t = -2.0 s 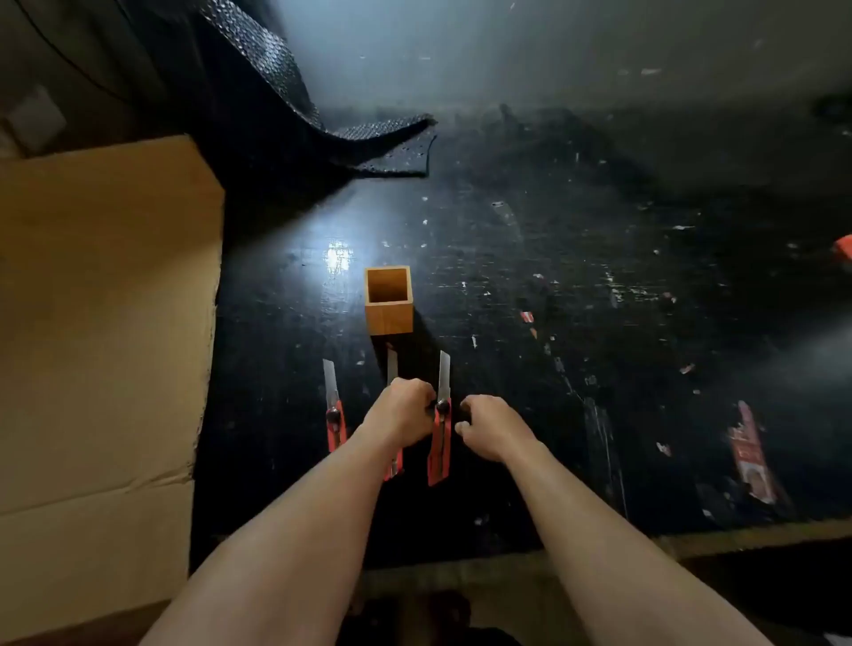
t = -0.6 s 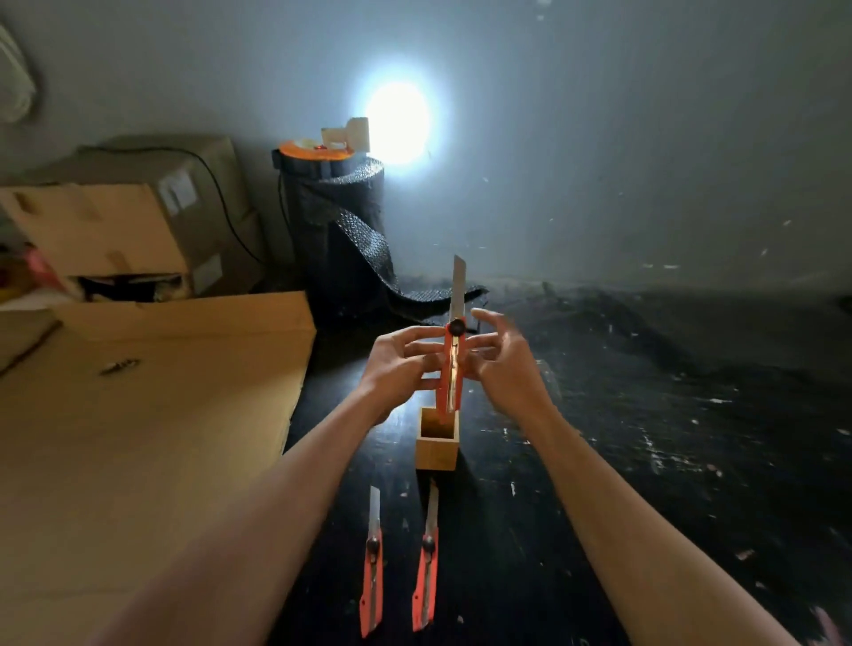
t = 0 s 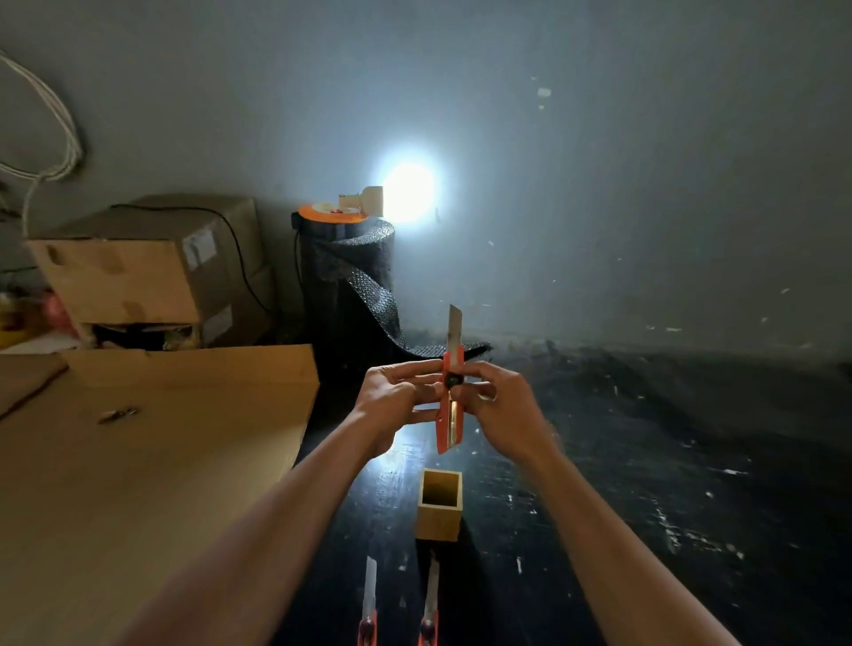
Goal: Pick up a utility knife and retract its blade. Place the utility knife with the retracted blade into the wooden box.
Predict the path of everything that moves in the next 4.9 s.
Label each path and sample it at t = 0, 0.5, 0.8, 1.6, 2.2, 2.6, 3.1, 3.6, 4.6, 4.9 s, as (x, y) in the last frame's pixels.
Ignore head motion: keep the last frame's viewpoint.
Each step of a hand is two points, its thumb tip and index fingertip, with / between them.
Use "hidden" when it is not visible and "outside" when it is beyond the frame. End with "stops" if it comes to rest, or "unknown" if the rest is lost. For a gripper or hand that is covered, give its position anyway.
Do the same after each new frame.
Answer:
red utility knife: (451, 393) (454, 382) (452, 384) (456, 372) (455, 373) (454, 373) (456, 403) (450, 444) (450, 477) (450, 477)
left hand: (442, 390)/(446, 368) (448, 364)/(452, 350) (444, 365)/(452, 351) (448, 362)/(453, 342) (446, 362)/(450, 343) (445, 362)/(450, 342) (452, 396)/(456, 374) (441, 478)/(425, 443) (432, 508)/(420, 478) (425, 573)/(423, 548)
right hand: (455, 383)/(449, 370) (459, 377)/(453, 364) (452, 401)/(450, 383) (446, 409)/(451, 397) (448, 409)/(449, 388) (447, 408)/(451, 390) (457, 379)/(467, 363) (453, 432)/(454, 427) (464, 469)/(472, 459) (469, 537)/(473, 524)

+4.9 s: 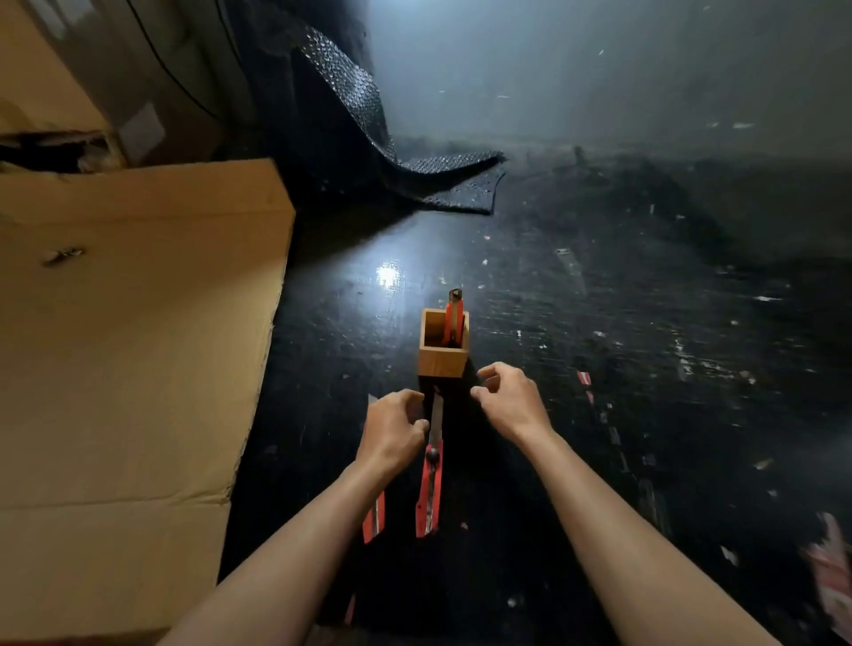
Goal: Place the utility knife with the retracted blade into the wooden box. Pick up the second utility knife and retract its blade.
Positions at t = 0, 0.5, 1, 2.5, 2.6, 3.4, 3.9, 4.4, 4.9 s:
red utility knife: (431, 473) (436, 494) (452, 482) (498, 155) (502, 148) (524, 144) (511, 149) (490, 177) (464, 241)
left hand: (428, 420)/(425, 396) (431, 493)/(438, 467) (438, 462)/(442, 430) (457, 202)/(467, 148) (457, 196)/(471, 141) (469, 189)/(486, 135) (467, 190)/(479, 137) (458, 210)/(469, 161) (445, 266)/(451, 238)
right hand: (475, 386)/(479, 372) (441, 499)/(436, 482) (449, 467)/(453, 445) (475, 228)/(475, 209) (477, 227)/(476, 208) (480, 222)/(500, 200) (483, 229)/(489, 198) (471, 245)/(475, 222) (466, 220)/(474, 220)

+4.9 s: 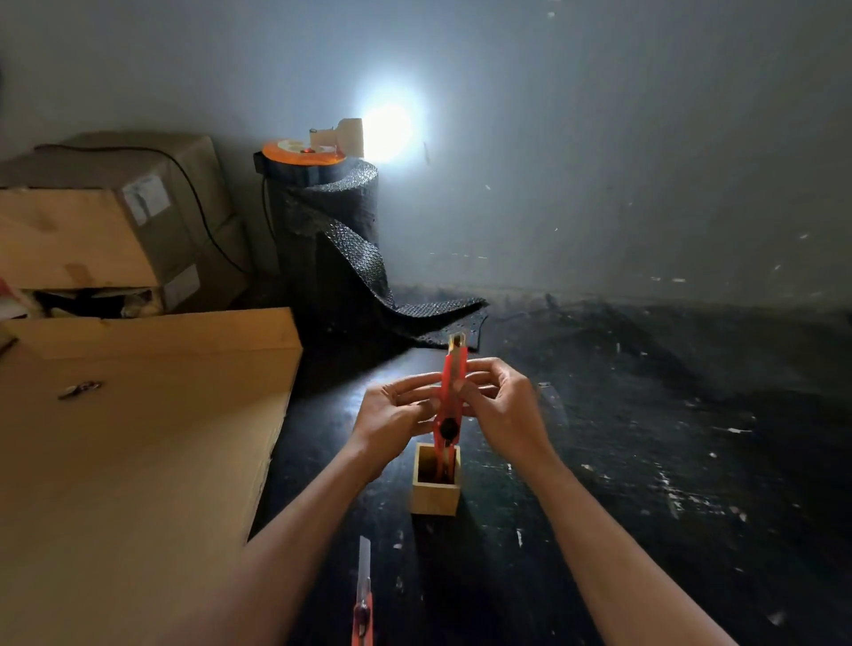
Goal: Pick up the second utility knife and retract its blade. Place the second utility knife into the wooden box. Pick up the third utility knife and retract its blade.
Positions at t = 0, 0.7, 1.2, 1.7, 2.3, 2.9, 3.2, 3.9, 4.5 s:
red utility knife: (451, 393) (429, 445) (425, 455) (431, 454) (434, 463) stops
red utility knife: (362, 615) (362, 615) (362, 615) (362, 615) (348, 645) (361, 602) (388, 514) (448, 391) (450, 390)
left hand: (437, 408)/(442, 383) (433, 488)/(412, 439) (432, 483)/(424, 442) (410, 499)/(396, 464) (358, 643)/(357, 616) (368, 608)/(378, 576) (390, 512)/(398, 479) (439, 395)/(448, 357) (437, 391)/(453, 352)
right hand: (453, 372)/(460, 370) (432, 433)/(435, 435) (436, 446)/(432, 443) (430, 468)/(431, 459) (376, 637)/(371, 631) (377, 607)/(378, 585) (407, 515)/(410, 489) (454, 350)/(448, 334) (454, 381)/(451, 361)

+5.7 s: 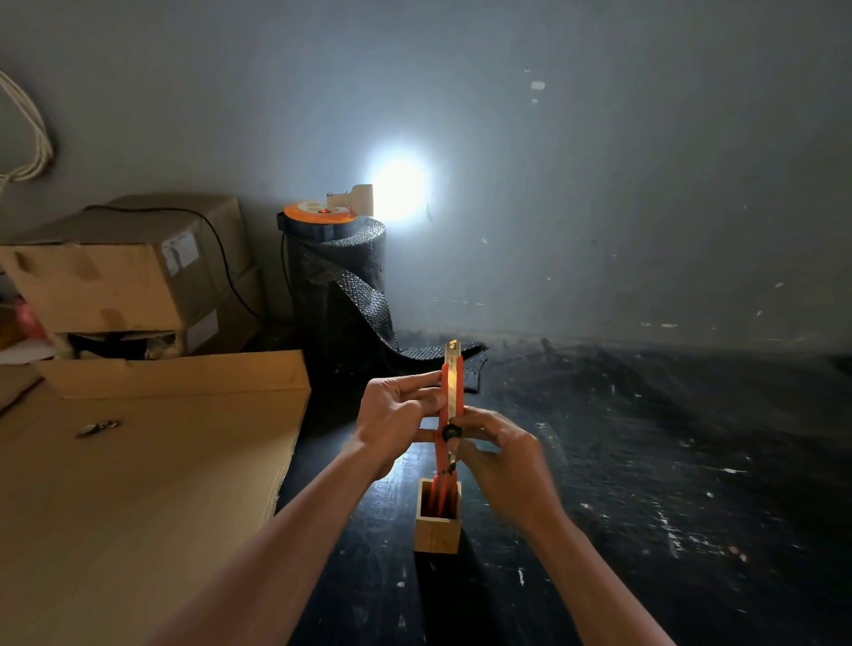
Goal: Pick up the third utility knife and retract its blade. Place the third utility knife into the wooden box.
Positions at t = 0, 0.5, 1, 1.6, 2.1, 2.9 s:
red utility knife: (450, 402) (454, 393) (454, 388) (458, 390) (451, 424) (445, 484)
left hand: (440, 400)/(445, 378) (445, 391)/(451, 365) (446, 388)/(451, 362) (447, 388)/(454, 362) (446, 425)/(448, 400) (435, 518)/(418, 481)
right hand: (451, 442)/(445, 419) (448, 429)/(454, 408) (451, 428)/(456, 399) (452, 429)/(460, 404) (451, 422)/(464, 395) (455, 485)/(449, 481)

